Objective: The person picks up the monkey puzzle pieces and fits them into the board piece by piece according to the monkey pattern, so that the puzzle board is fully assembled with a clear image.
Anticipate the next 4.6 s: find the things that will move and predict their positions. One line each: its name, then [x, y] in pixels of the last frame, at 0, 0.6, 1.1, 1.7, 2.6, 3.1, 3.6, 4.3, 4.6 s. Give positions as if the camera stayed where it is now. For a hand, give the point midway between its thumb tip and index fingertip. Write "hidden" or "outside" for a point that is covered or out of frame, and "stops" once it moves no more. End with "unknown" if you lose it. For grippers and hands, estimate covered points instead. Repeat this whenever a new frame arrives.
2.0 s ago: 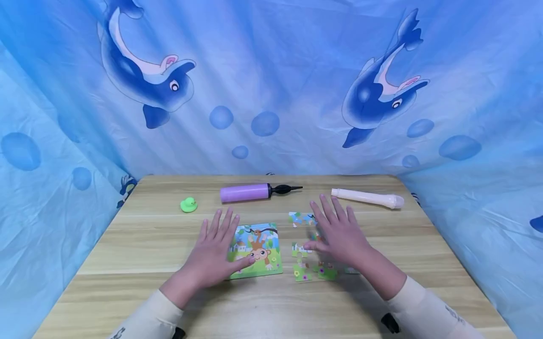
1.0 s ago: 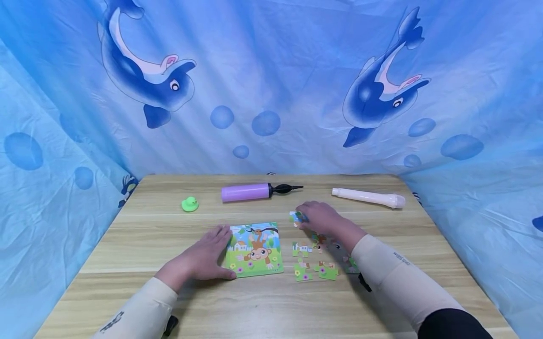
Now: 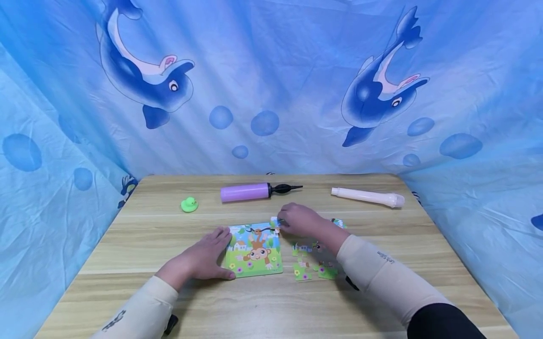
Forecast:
puzzle corner piece with sky and cloud: [277, 223] [247, 232] [240, 232] stops
puzzle edge piece with branch and monkey tail: [313, 219] [313, 219] [313, 219] [313, 219] [312, 217] [311, 216] [313, 218] [301, 220] [283, 222]
right hand: [275, 227] [249, 240] [241, 245] [237, 246] [265, 220] [300, 218] [307, 224] [300, 223] [281, 226]

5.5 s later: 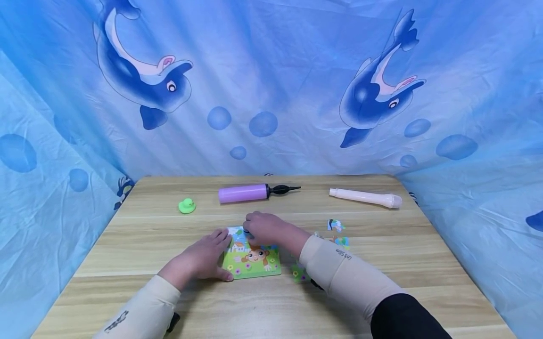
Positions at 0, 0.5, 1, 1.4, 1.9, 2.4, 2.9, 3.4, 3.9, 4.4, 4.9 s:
puzzle corner piece with branch and leaves: [336, 225] [336, 225] [336, 225] [336, 225] [336, 225] [336, 225] [335, 225] [334, 226] [332, 226] [326, 220] [287, 221]
right hand: [243, 238] [241, 238] [243, 247] [241, 242] [263, 223] [304, 211] [328, 221] [328, 228] [328, 226] [321, 216] [285, 217]

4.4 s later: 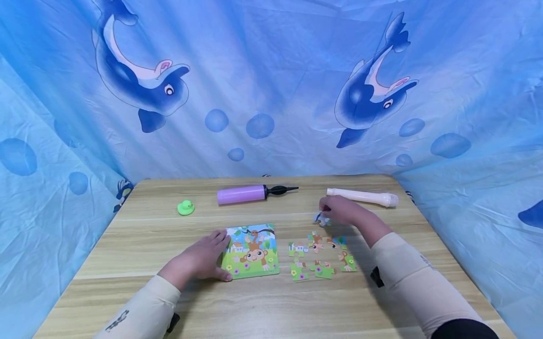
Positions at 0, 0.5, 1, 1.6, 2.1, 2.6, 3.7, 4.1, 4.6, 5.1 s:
puzzle corner piece with branch and leaves: [322, 219] [284, 220] [266, 234] stops
puzzle edge piece with little house: [298, 250] [298, 250] [298, 250] [298, 250] [298, 250] [298, 250] [288, 240] [264, 246] [241, 250] [236, 249]
right hand: [318, 216] [282, 216] [263, 229] [258, 246] [258, 247] [277, 233] [288, 239] [261, 245] [240, 249] [236, 257]

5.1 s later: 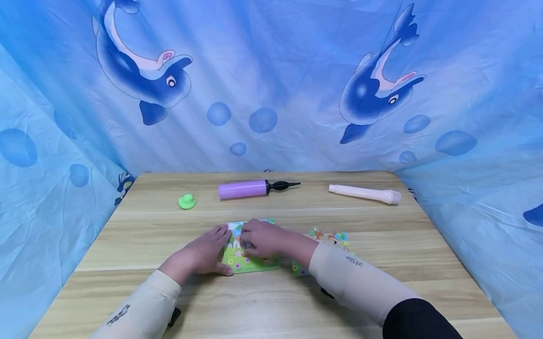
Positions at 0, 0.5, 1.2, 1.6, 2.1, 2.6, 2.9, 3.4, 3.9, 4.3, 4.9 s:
puzzle piece with monkey face: [316, 234] [316, 234] [316, 234] [316, 234] [316, 234] [318, 238] [315, 237] [307, 234] [281, 238] [260, 246] [255, 246]
right hand: [238, 252] [238, 254] [249, 240] [278, 227] [306, 226] [318, 242] [315, 241] [309, 238] [279, 239] [259, 245] [248, 250]

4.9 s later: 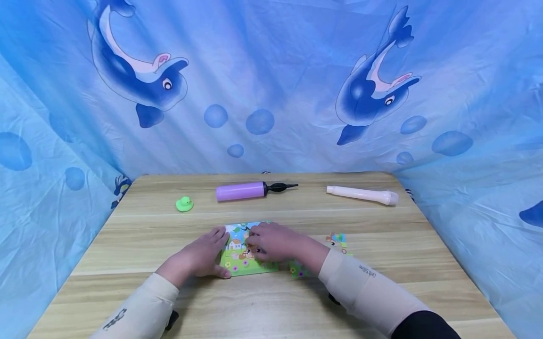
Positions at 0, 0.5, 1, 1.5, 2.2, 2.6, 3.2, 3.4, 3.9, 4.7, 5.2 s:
puzzle edge piece with monkey ear and bush: [338, 239] [338, 239] [338, 239] [338, 239] [338, 239] [338, 239] [338, 239] [338, 239] [336, 239] [319, 234] [280, 237]
right hand: [245, 252] [245, 258] [245, 257] [245, 258] [246, 254] [248, 251] [283, 229] [300, 224] [330, 243] [312, 241] [275, 243]

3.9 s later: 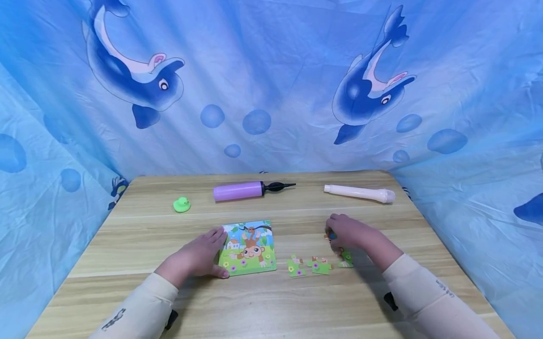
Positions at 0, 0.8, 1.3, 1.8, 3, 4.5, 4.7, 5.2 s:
puzzle edge piece with monkey ear and bush: [333, 237] [316, 233] [278, 237] [261, 244] [263, 245] stops
green puzzle corner piece with flowers: [296, 267] [296, 267] [296, 267] [296, 267] [296, 267] [291, 270] [286, 270] [274, 262]
right hand: [327, 242] [309, 240] [273, 242] [251, 250] [257, 254] [289, 273] [286, 274] [272, 263]

